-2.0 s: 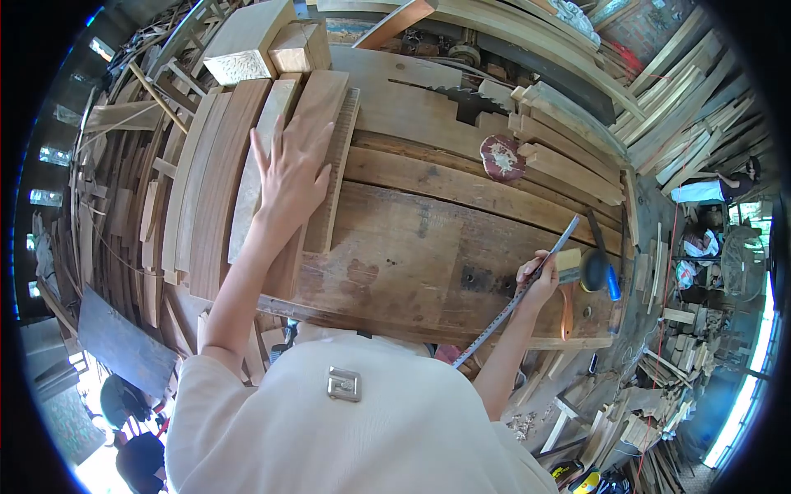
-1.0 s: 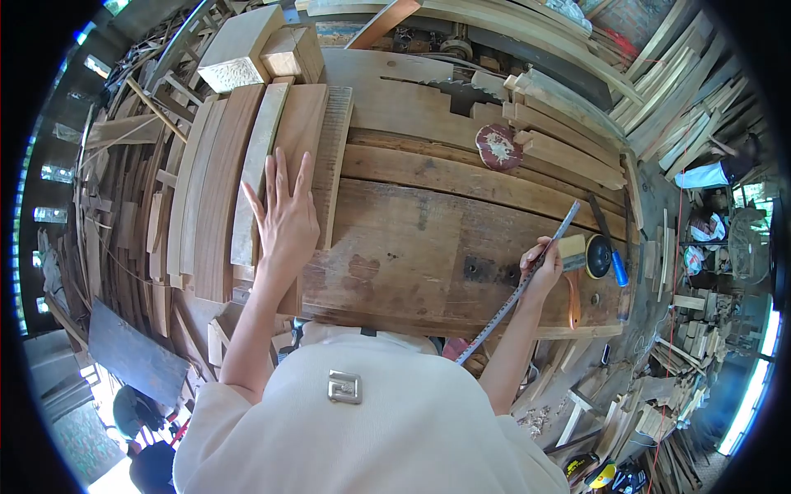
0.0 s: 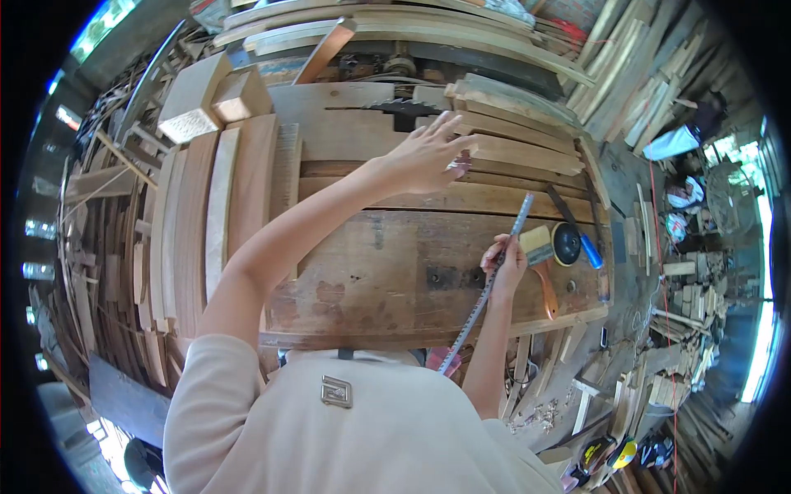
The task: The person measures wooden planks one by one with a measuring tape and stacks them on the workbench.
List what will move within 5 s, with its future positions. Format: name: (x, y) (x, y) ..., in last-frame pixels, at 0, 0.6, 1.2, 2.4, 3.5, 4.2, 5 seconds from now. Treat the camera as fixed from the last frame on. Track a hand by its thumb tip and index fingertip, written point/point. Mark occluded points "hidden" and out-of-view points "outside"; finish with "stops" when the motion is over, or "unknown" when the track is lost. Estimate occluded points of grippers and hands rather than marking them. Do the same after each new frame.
metal measuring tape strip: (491, 282) (492, 281) (490, 285) (495, 297) (452, 271) (464, 284) (467, 283)
narrow wooden plank with tenon ends: (525, 154) (525, 164) (505, 139) (403, 226) (412, 211) (421, 224) (419, 226)
left hand: (456, 172)/(472, 136) (482, 176)/(489, 157) (472, 130)/(462, 122) (322, 189)/(349, 173) (405, 131)/(397, 145) (379, 143)/(374, 138) (377, 141)/(370, 139)
right hand: (517, 237)/(497, 239) (518, 237)/(499, 238) (520, 237)/(499, 239) (517, 245)/(496, 252) (441, 246)/(429, 246) (485, 315)/(477, 323) (483, 304)/(477, 317)

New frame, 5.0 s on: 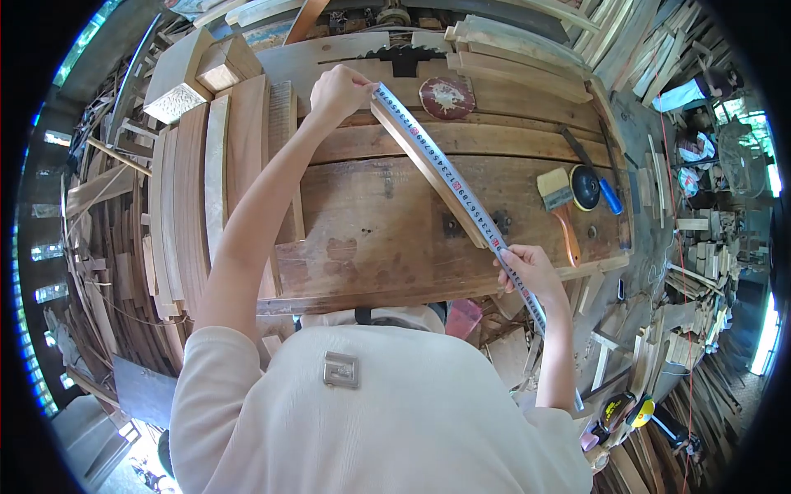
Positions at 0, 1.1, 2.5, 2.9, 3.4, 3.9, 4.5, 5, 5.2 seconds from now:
metal measuring tape strip: (486, 228) (482, 222) (500, 202) (510, 189) (474, 223) (475, 229) (476, 221) stops
narrow wooden plank with tenon ends: (430, 173) (429, 177) (440, 160) (453, 151) (424, 171) (424, 177) stops
left hand: (376, 88)/(368, 87) (376, 87)/(364, 84) (383, 90)/(381, 82) (399, 79)/(390, 83) (361, 68)/(368, 80) (381, 91)/(368, 89) (380, 97)/(372, 94) stops
right hand: (504, 251)/(498, 266) (502, 250)/(497, 263) (511, 246)/(496, 244) (519, 238)/(511, 219) (500, 264)/(489, 250) (493, 254)/(484, 250) (489, 234)/(484, 250) stops

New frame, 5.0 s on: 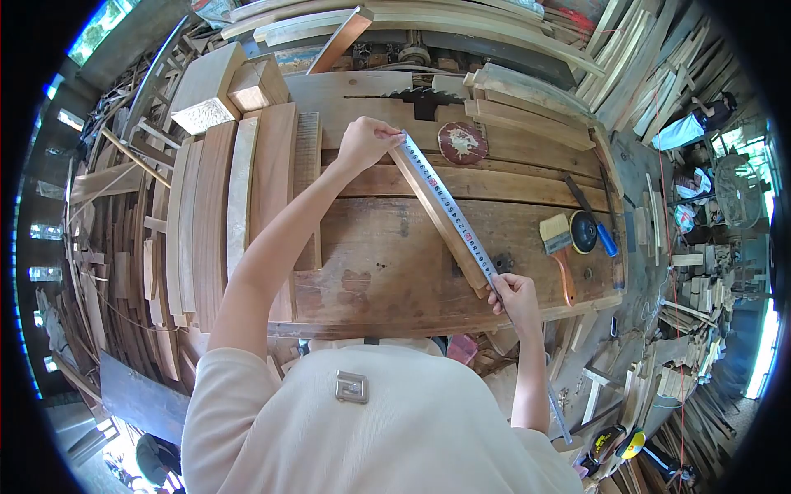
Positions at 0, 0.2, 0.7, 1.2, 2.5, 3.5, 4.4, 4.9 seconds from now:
metal measuring tape strip: (483, 262) (483, 263) (505, 250) (532, 244) (518, 254) (516, 247) (513, 267) (505, 270)
narrow wooden plank with tenon ends: (439, 220) (439, 221) (443, 214) (443, 214) (426, 191) (422, 190) (418, 190) (409, 197)
left hand: (403, 139)/(396, 135) (403, 139)/(395, 135) (404, 156)/(402, 120) (445, 238)/(462, 211) (469, 185)/(481, 153) (466, 188)/(481, 154) (466, 188)/(471, 140) (427, 208)/(434, 167)
right hand: (494, 274)/(488, 289) (494, 274)/(487, 288) (512, 274)/(502, 285) (531, 277)/(518, 281) (520, 263)/(512, 268) (492, 181)/(486, 181) (500, 194)/(491, 192) (514, 213)/(504, 214)

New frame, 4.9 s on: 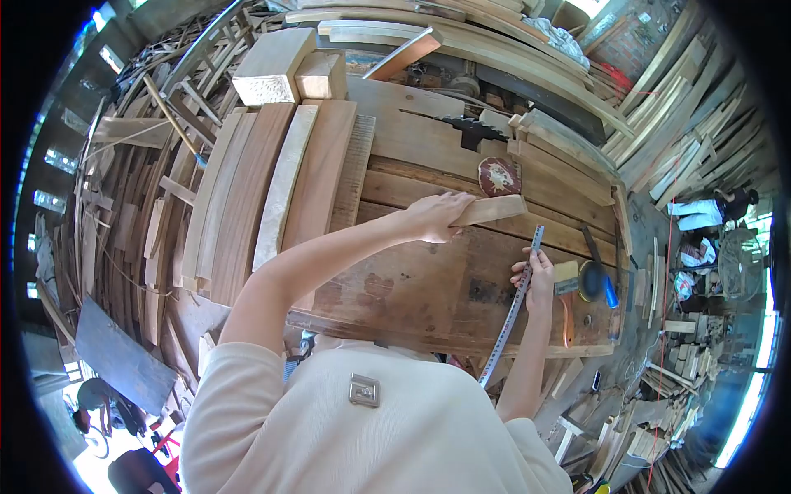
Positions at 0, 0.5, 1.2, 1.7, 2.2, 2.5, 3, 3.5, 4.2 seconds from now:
narrow wooden plank with tenon ends: (446, 217) (380, 182) (351, 190) (367, 194) (374, 189) (360, 186) (348, 189) stops
left hand: (459, 231)/(473, 194) (398, 188)/(373, 138) (360, 180)/(351, 137) (374, 198)/(381, 151) (378, 205)/(394, 155) (364, 188)/(375, 147) (354, 184)/(370, 136) (469, 177)/(487, 141) (528, 175)/(524, 142)

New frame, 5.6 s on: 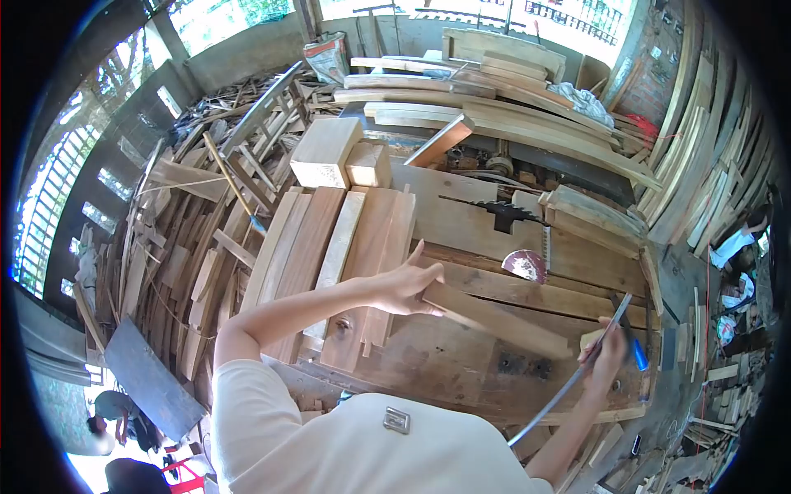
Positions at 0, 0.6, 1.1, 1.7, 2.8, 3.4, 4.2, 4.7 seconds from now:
metal measuring tape strip: (578, 373) (557, 396) (528, 388) (536, 397) (518, 395) (521, 404) (539, 382) (543, 379)
narrow brown wooden plank: (497, 321) (468, 340) (468, 340) (468, 340) (485, 339) (497, 351) (497, 344) (516, 324)
left hand: (442, 312)/(438, 285) (202, 410)/(119, 281) unknown
right hand: (612, 324)/(598, 321) (516, 341)/(509, 349) (516, 356)/(504, 361) (505, 353)/(495, 358) (501, 370)/(498, 378) (524, 401)/(519, 407) (553, 399)/(562, 406) (558, 391)/(566, 403)

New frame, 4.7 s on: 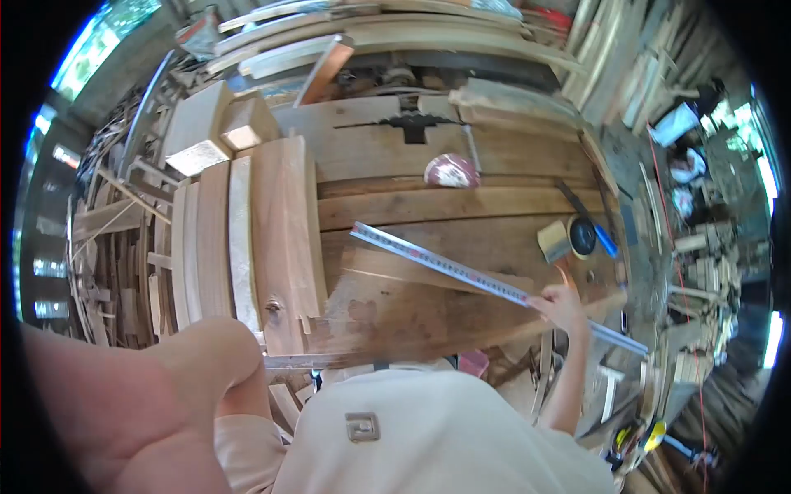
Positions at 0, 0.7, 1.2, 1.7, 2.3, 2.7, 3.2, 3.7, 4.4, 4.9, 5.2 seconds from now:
narrow brown wooden plank: (440, 272) (436, 279) (442, 275) (441, 273) (446, 262) (443, 261) (451, 259) (459, 262) (459, 262) (460, 264) (451, 264)
left hand: (91, 392)/(33, 283) (346, 238)/(338, 238) (356, 255)/(346, 252) (351, 259)/(342, 256) (358, 228)/(355, 225) (355, 229)/(357, 227) (364, 228)/(358, 226) (378, 232)/(364, 229) (386, 238)/(368, 235) (385, 236)/(368, 235) (382, 234)/(371, 212)
right hand: (530, 301)/(542, 311) (537, 290)/(544, 291) (535, 287)/(546, 285) (535, 284)/(540, 288) (536, 296)/(544, 305) (534, 296)/(546, 306) (535, 297)/(547, 305) (541, 301)/(545, 306) (546, 295)/(547, 301) (548, 299)/(552, 301) (550, 302)/(549, 308)

